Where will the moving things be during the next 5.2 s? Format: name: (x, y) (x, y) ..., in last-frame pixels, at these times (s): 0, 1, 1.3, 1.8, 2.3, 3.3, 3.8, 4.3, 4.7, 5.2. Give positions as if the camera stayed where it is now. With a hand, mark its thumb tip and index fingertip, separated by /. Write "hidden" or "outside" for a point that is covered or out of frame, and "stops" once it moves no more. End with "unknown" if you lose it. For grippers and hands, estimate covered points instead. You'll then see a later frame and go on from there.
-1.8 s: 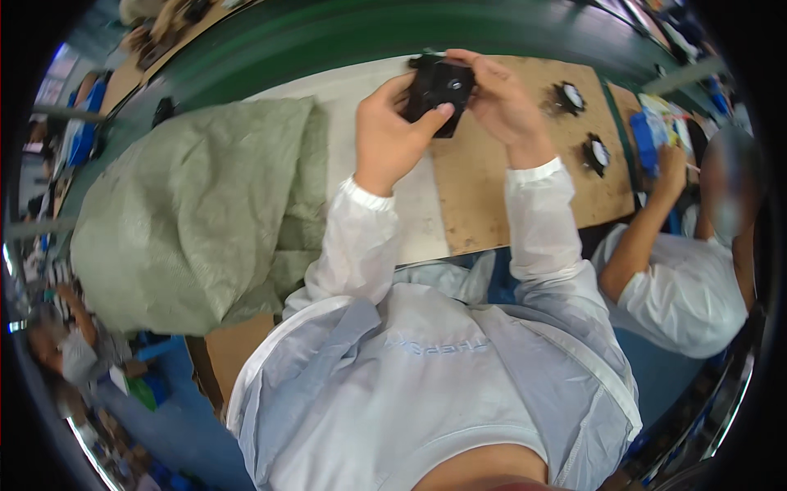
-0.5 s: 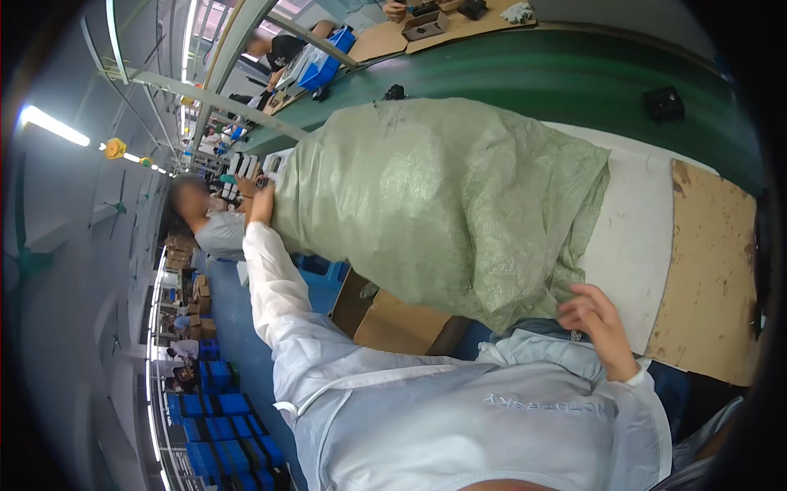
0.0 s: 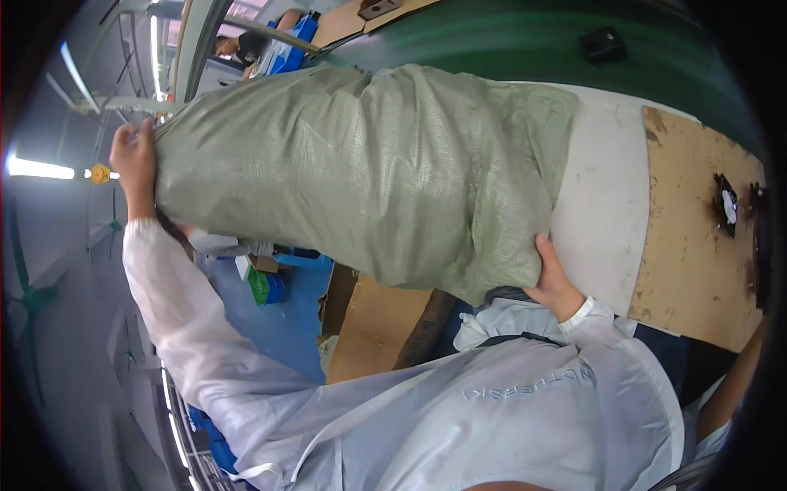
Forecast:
green woven sack: (369, 178) (419, 187) (424, 186) (410, 194) (410, 194) (345, 177) (338, 161) (387, 160) (398, 162) (440, 169)
left hand: (146, 128)/(140, 140) (317, 115)/(313, 109) (304, 122)/(300, 121) (265, 119)/(265, 118) (269, 170)/(273, 168) (114, 115)/(122, 122) (50, 179)/(55, 178) (165, 110)/(166, 106) (235, 112)/(228, 96) (317, 132)/(314, 102)
right hand: (533, 241)/(509, 224) (524, 262)/(520, 229) (524, 258)/(521, 235) (528, 239)/(518, 232) (535, 234)/(520, 228) (541, 239)/(520, 231) (555, 214)/(531, 199) (564, 203)/(540, 183) (555, 203)/(533, 185) (546, 201)/(544, 174)

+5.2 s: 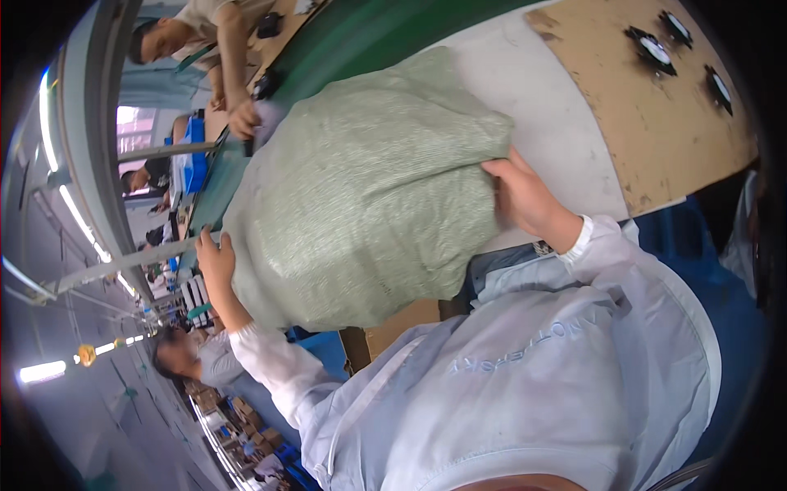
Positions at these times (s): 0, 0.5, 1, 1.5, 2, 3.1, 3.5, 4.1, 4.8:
green woven sack: (363, 196) (369, 207) (352, 206) (342, 205) stops
black housing with white gears: (652, 52) (652, 52) (652, 52) (652, 52) (652, 52) (664, 68) (647, 82) (645, 79) (632, 78)
black plastic cover: hidden hidden hidden hidden (585, 142) (733, 139) (697, 94) (679, 84) (652, 81)
left hand: (239, 222)/(221, 195) (435, 179)/(477, 153) (299, 238)/(287, 222) (411, 234)/(398, 203) (526, 172)/(526, 157) (661, 55)/(647, 55) (581, 7)/(612, 40) (584, 13)/(610, 42) (578, 17)/(596, 37)
right hand: (487, 163)/(471, 138) (501, 186)/(504, 134) (516, 210)/(516, 145) (513, 211)/(501, 170) (557, 175)/(555, 124) (732, 145)/(727, 107) (694, 98)/(669, 43) (680, 85)/(653, 37) (650, 77)/(626, 39)

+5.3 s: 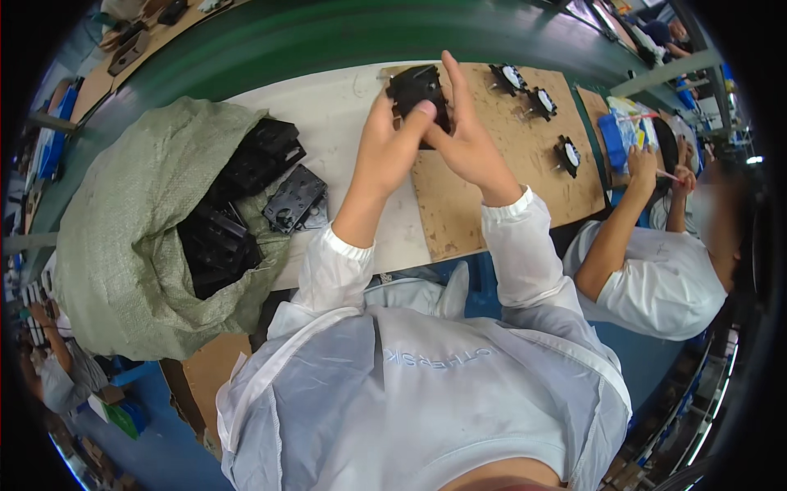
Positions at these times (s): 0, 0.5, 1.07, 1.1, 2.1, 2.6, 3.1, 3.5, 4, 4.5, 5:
black housing with white gears: (414, 96) (402, 25) (393, 25) stops
black plastic cover: (424, 96) (405, 24) (395, 25) stops
black housing with white gears: (509, 79) (509, 79) (509, 79) (509, 79) (453, 97) (446, 105) (446, 108) (448, 113) (445, 114) (429, 111) (425, 109)
black plastic cover: (295, 199) (312, 173) (450, 122) (464, 119) (516, 137) (484, 116) (483, 116) (479, 118) (472, 117) (455, 111) (446, 108)
left hand: (418, 103)/(418, 91) (326, 183)/(306, 159) (456, 140)/(446, 101) (471, 135)/(464, 98) (442, 55)/(453, 61) (427, 61)/(439, 68) (428, 66)/(439, 73) (427, 71)/(437, 77) (420, 79)/(428, 83) (399, 80)/(408, 86) (392, 81)/(400, 87)
right hand: (425, 120)/(436, 64) (400, 40)/(411, 10) (465, 116)/(449, 96) (479, 113)/(462, 95) (540, 117)/(543, 90) (502, 83)/(496, 44) (503, 79)/(491, 44) (494, 77)/(478, 46) (487, 76)/(465, 48) (460, 72)/(434, 54) (445, 73)/(419, 61)

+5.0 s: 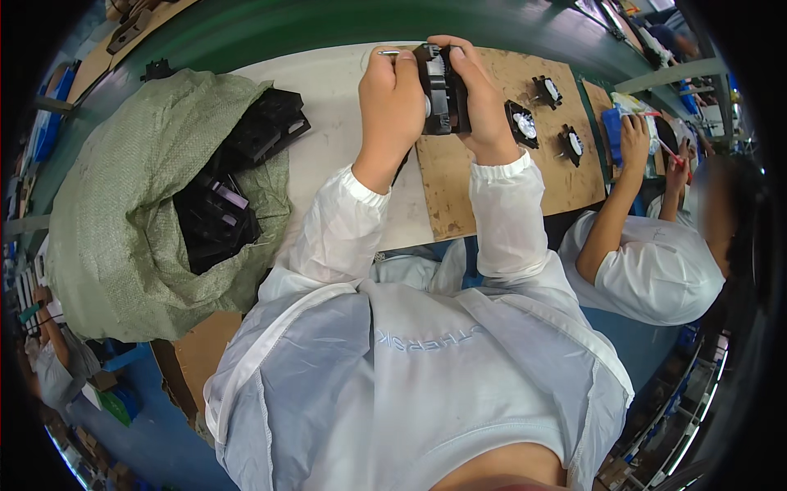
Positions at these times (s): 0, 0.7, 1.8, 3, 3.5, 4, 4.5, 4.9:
black housing with white gears: (434, 88) (414, 58) (385, 18) stops
black plastic cover: (456, 88) (426, 58) (386, 19) stops
black housing with white gears: (523, 124) (523, 124) (523, 124) (522, 126) (435, 127) (427, 129) (418, 131) (420, 132)
black plastic cover: (393, 144) (393, 144) (397, 146) (570, 196) (480, 129) (458, 128) (454, 132) (448, 131)
left hand: (405, 58)/(411, 65) (390, 39)/(392, 43) (412, 163)/(391, 121) (515, 123)/(502, 120) (402, 78)/(419, 87) unknown
right hand: (458, 54)/(432, 41) (413, 18)/(392, 15) (435, 29)/(425, 24) (600, 199)/(572, 168) (495, 103)/(451, 104) (464, 101)/(436, 120) (456, 106)/(433, 126) (451, 105)/(426, 125)

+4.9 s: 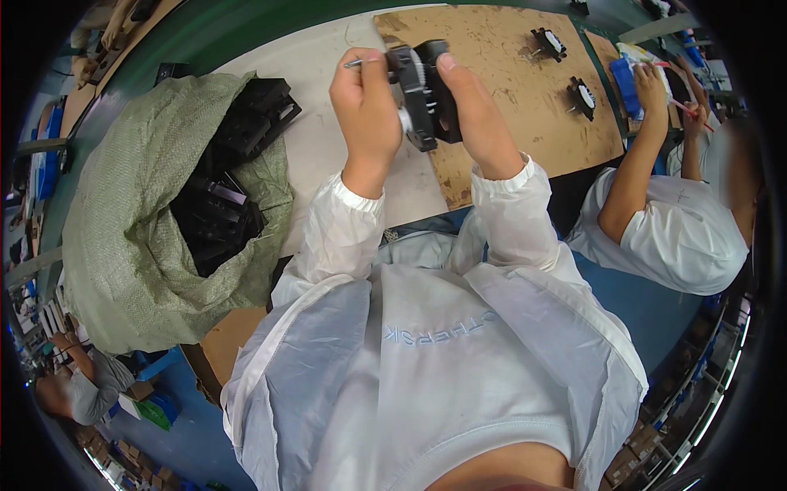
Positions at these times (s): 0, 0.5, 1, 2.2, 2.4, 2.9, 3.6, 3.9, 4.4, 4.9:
black housing with white gears: (412, 97) (405, 59) (374, 83) outside stops
black plastic cover: (440, 91) (427, 65) (382, 82) outside stops
black housing with white gears: (550, 44) (550, 44) (550, 44) (550, 44) (551, 48) (545, 42) (417, 68) stops
black plastic cover: hidden hidden hidden (594, 131) (616, 177) (608, 133) (485, 69) (473, 74) (462, 70) (448, 67)
left hand: (378, 58)/(391, 63) (407, 70)/(402, 59) (393, 104)/(378, 73) (532, 50)/(520, 46) (538, 54)/(525, 47) (538, 28)/(524, 22) (373, 20)/(393, 24) (382, 24)/(400, 31) (384, 32)/(394, 39) (384, 37)/(395, 44)
right hand: (442, 64)/(420, 90) (438, 54)/(409, 68) (418, 44)/(389, 39) (552, 115)/(593, 105) (594, 162)/(618, 148) (616, 131)/(594, 95) (468, 33)/(438, 29) (460, 30)/(433, 30) (456, 27)/(420, 40) (451, 28)/(409, 42)

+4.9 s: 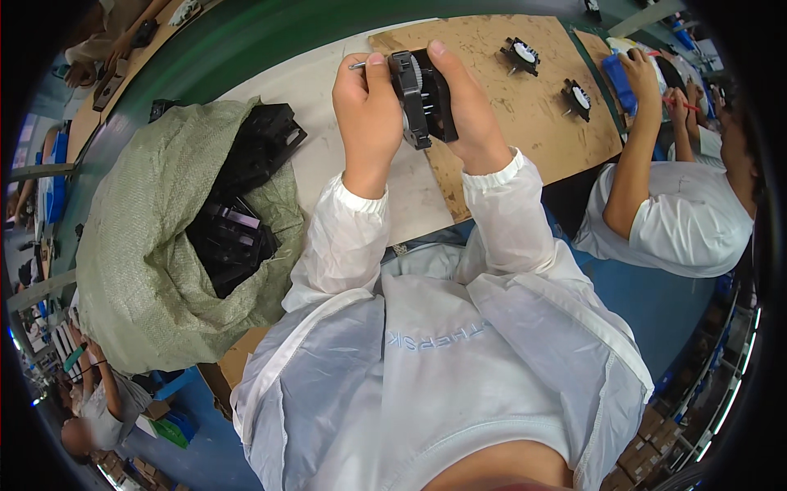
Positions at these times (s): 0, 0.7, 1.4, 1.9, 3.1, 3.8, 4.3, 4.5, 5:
black housing with white gears: (409, 98) (398, 78) outside outside outside outside outside outside hidden
black plastic cover: (437, 95) (407, 78) outside outside outside outside outside outside hidden
black housing with white gears: (521, 55) (521, 55) (521, 55) (520, 54) (445, 83) (450, 91) (446, 95) (443, 95) (438, 96)
black plastic cover: hidden hidden (308, 74) (577, 126) (481, 86) (475, 94) (470, 93) (467, 92) (457, 98)
left hand: (378, 61)/(389, 67) (375, 72)/(386, 66) (323, 87)/(310, 83) (512, 68)/(500, 75) (411, 28)/(429, 45) (424, 40)/(437, 53) (417, 47)/(426, 59) (411, 49)/(420, 60) (409, 52)/(418, 63)
right hand: (440, 47)/(402, 64) (409, 39)/(400, 45) (343, 83)/(315, 32) (608, 109)/(587, 96) (517, 32)/(466, 35) (507, 27)/(446, 39) (489, 22)/(439, 44) (479, 23)/(434, 43) (456, 36)/(420, 55)

